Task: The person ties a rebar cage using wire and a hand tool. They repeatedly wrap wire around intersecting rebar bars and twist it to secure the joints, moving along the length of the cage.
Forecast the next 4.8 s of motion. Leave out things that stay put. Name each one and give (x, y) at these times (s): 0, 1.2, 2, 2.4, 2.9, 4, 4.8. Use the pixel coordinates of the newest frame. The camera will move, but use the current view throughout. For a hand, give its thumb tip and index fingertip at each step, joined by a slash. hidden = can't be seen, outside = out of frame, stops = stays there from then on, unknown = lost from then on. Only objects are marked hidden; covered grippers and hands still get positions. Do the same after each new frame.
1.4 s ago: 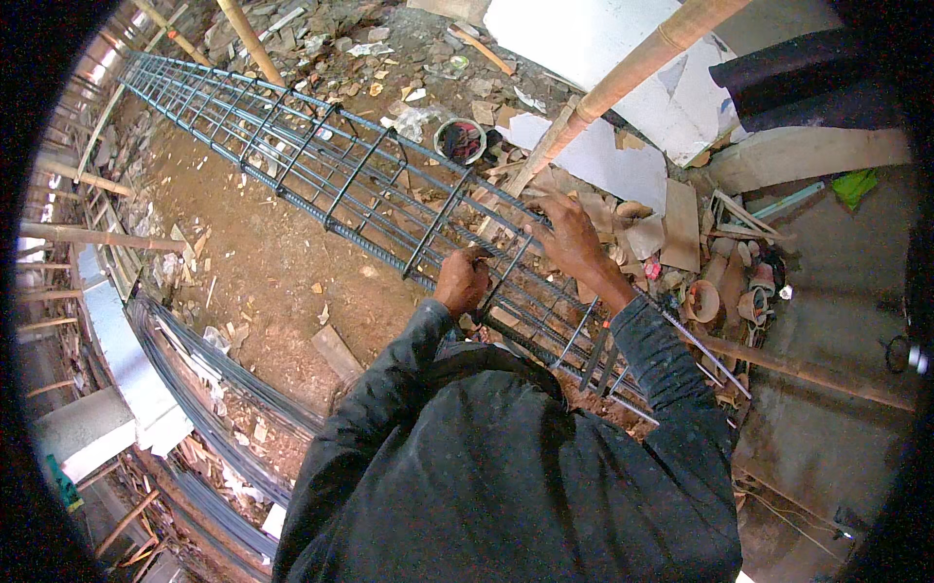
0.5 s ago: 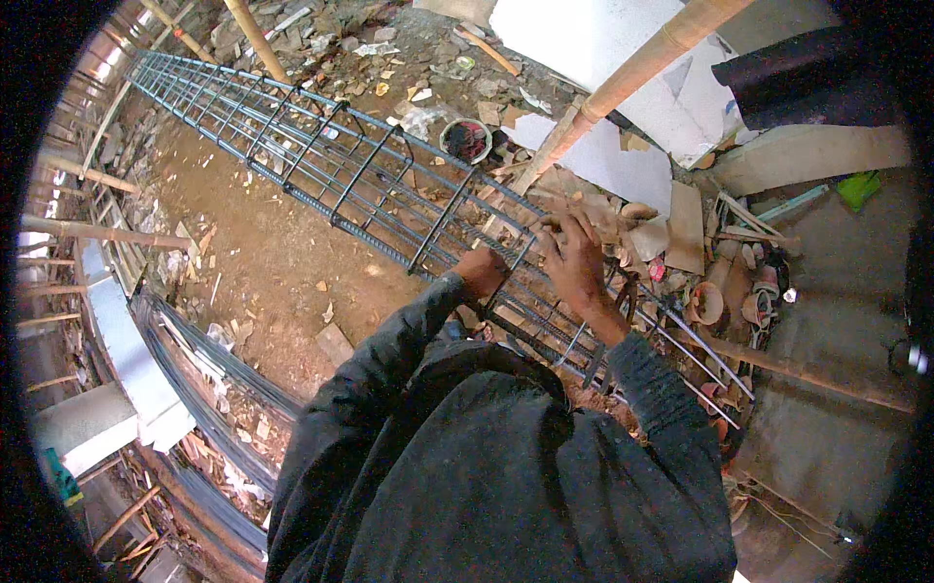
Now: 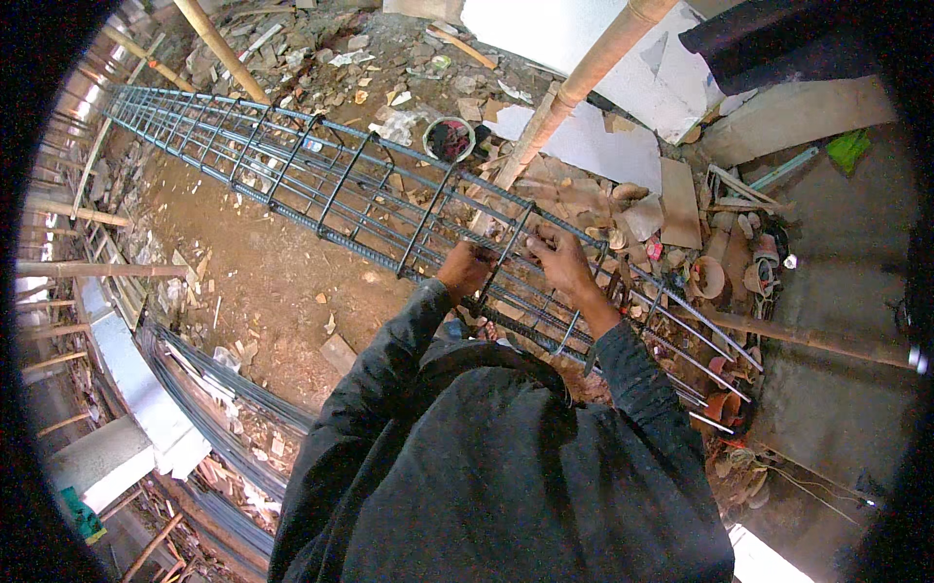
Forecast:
left hand: (494, 261)/(495, 265) (506, 262)/(503, 267) (506, 253)/(499, 262) (497, 264)/(502, 263) (496, 271)/(503, 260) (498, 250)/(500, 245) (486, 211)/(483, 209)
right hand: (527, 241)/(533, 235) (502, 227)/(507, 223) (506, 239)/(520, 232) (522, 255)/(517, 243) (527, 279)/(513, 269) (518, 256)/(517, 249) (519, 264)/(516, 246)

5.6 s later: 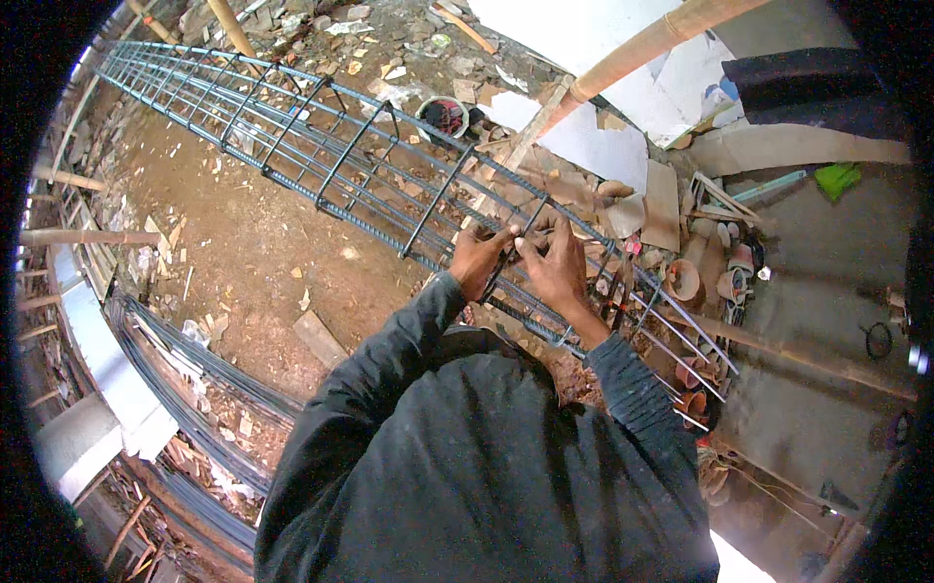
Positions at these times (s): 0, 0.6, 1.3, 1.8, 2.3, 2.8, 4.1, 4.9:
pliers with black and orange handles: (604, 289) (615, 296) (601, 277) (581, 260) (574, 283) (594, 252) (555, 309) (592, 288)
thin piece of tie wire: (515, 235) (512, 238) (510, 233) (513, 235) (501, 226) (510, 223) (497, 236) (488, 233)
left hand: (510, 223)/(511, 229) (508, 217)/(511, 228) (498, 205)/(514, 228) (500, 206)/(513, 229) (483, 199)/(502, 214) (489, 197)/(507, 208) (469, 209)/(489, 228) (460, 203)/(482, 219)
right hand: (520, 242)/(544, 227) (595, 310)/(631, 287) (622, 299)/(614, 276) (606, 284)/(592, 257) (584, 301)/(579, 276) (630, 286)/(625, 243) (589, 322)/(570, 286) (598, 303)/(595, 285)

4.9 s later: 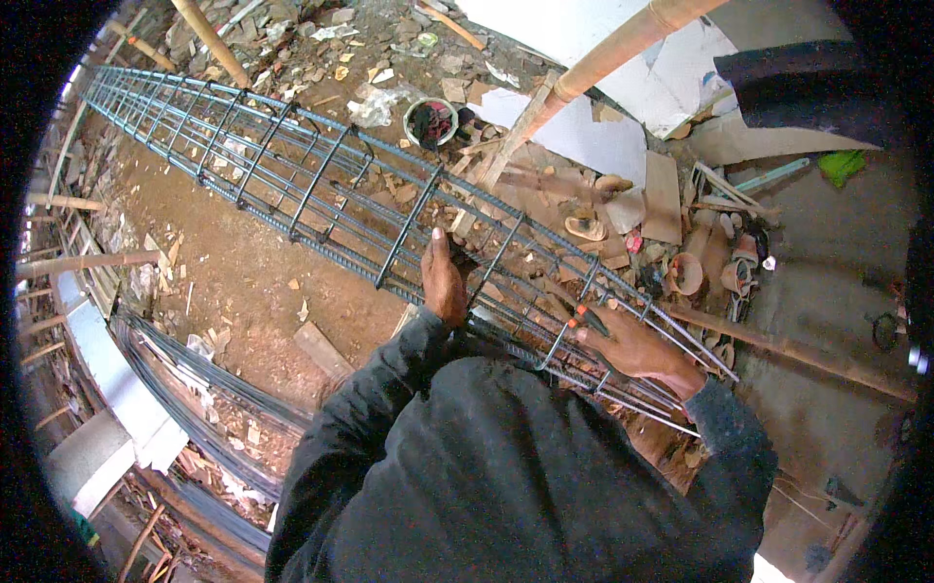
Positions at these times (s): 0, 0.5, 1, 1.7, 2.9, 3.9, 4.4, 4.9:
pliers with black and orange handles: (576, 313) (580, 287) (575, 283) (576, 286) (557, 286) (571, 274) (575, 258) (580, 256)
thin piece of tie wire: (467, 258) (472, 255) (495, 252) (510, 260) (500, 259) stops
left hand: (435, 230)/(460, 243) (440, 227)/(462, 240) (499, 246)/(478, 240) (504, 245)/(500, 249) (479, 226)/(497, 247) stops
right hand: (582, 330)/(581, 308) (606, 313)/(603, 292) (608, 306)/(598, 282) (615, 320)/(595, 286) (585, 307)/(573, 270) (618, 285)/(606, 259) (621, 266)/(608, 246) (625, 268)/(612, 243)

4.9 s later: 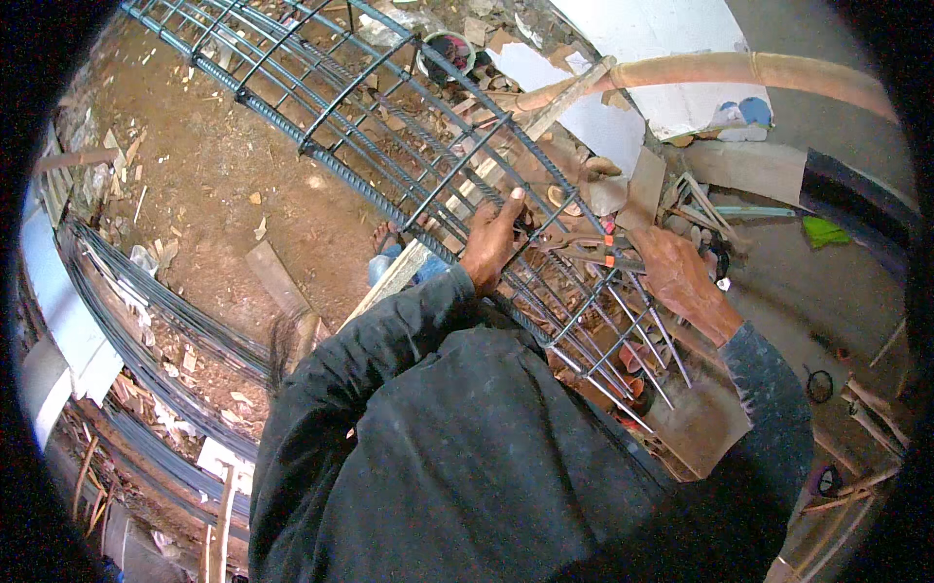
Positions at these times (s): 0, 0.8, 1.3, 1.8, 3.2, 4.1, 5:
pliers with black and orange handles: (606, 245) (589, 288) (587, 292) (605, 279) (591, 305) stops
left hand: (516, 191)/(526, 216) (520, 188)/(533, 213) (523, 193)/(535, 217) (527, 193)/(540, 225) (516, 194)/(527, 237) stops
right hand: (646, 269)/(641, 243) (592, 313)/(596, 317) (597, 325)/(581, 311) (629, 324)/(640, 255) (585, 370)/(585, 319) (612, 320)/(596, 332) (606, 346)/(608, 330)

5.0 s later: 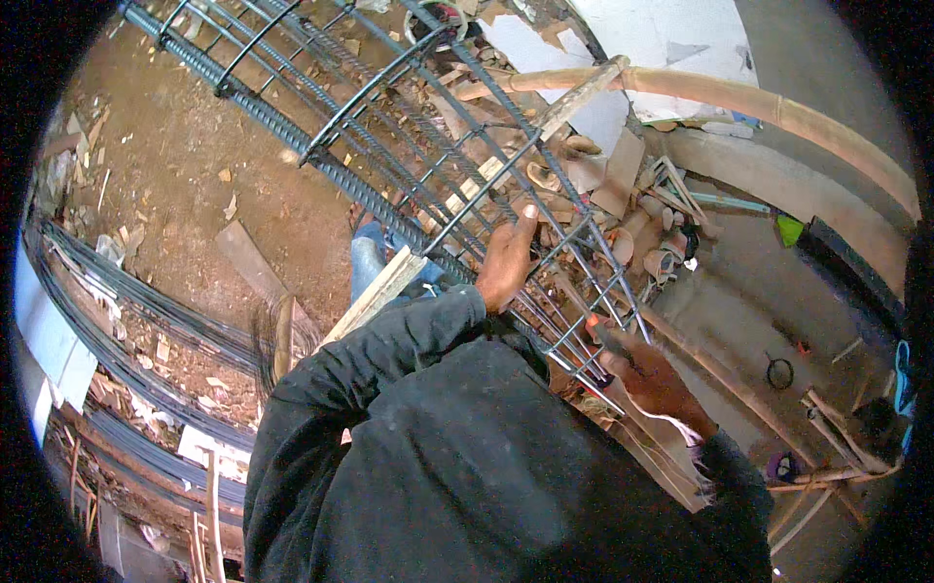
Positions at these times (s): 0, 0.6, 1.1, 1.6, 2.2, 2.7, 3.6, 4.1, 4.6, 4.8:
pliers with black and orange handles: (593, 321) (589, 321) (592, 314) (608, 319) (576, 309) (558, 344) (554, 365) (484, 265) (559, 295) (551, 299)
thin piece of tie wire: hidden hidden hidden hidden hidden hidden (416, 347) (345, 300) (357, 235) (384, 226)
left hand: (528, 206)/(538, 246) (529, 205)/(542, 240) (530, 205)/(544, 241) (528, 202)/(545, 240) (526, 197)/(510, 194) (551, 363)/(542, 348) (442, 353)/(432, 336) (347, 309)/(356, 294) (362, 257)/(367, 232) (385, 241)/(396, 219)
right hand: (604, 360)/(604, 341) (607, 374)/(591, 371) (613, 344)/(591, 345) (595, 380)/(590, 339) (555, 360)/(567, 316) (553, 378)/(566, 344) (551, 397)/(554, 372) (481, 309)/(485, 271) (533, 315)/(553, 290) (518, 321)/(562, 296)

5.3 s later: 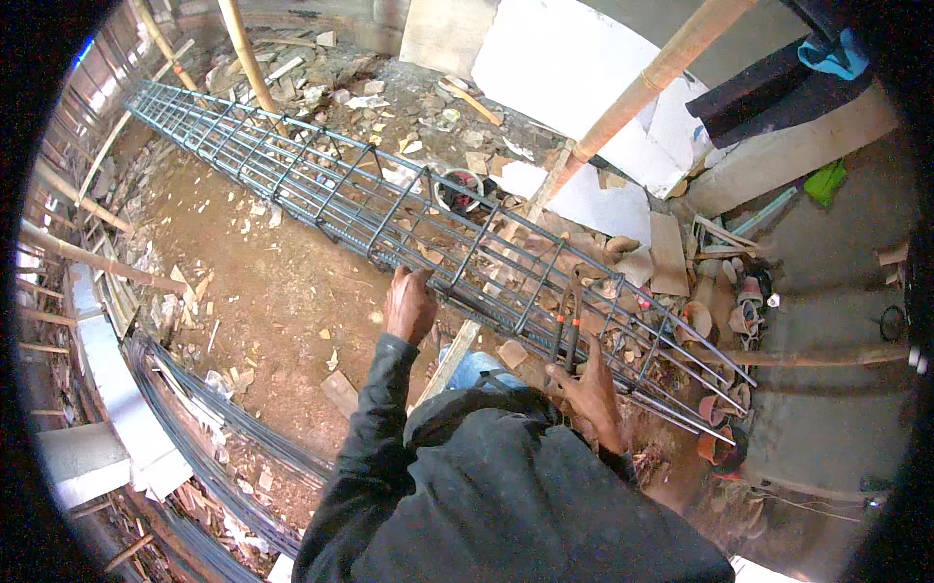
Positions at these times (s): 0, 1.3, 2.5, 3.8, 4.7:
pliers with black and orange handles: (568, 321) (551, 308) stops
thin piece of tie wire: (426, 274) (477, 262) (473, 258) (465, 252) (478, 249)
left hand: (424, 288)/(429, 272) (467, 271)/(464, 277) (473, 258)/(476, 266) (468, 258)/(467, 246) (471, 252)/(470, 257)
right hand: (551, 365)/(590, 329) (498, 255)/(502, 259) (486, 255)/(482, 247) (464, 249)/(476, 241) (494, 247)/(496, 244)

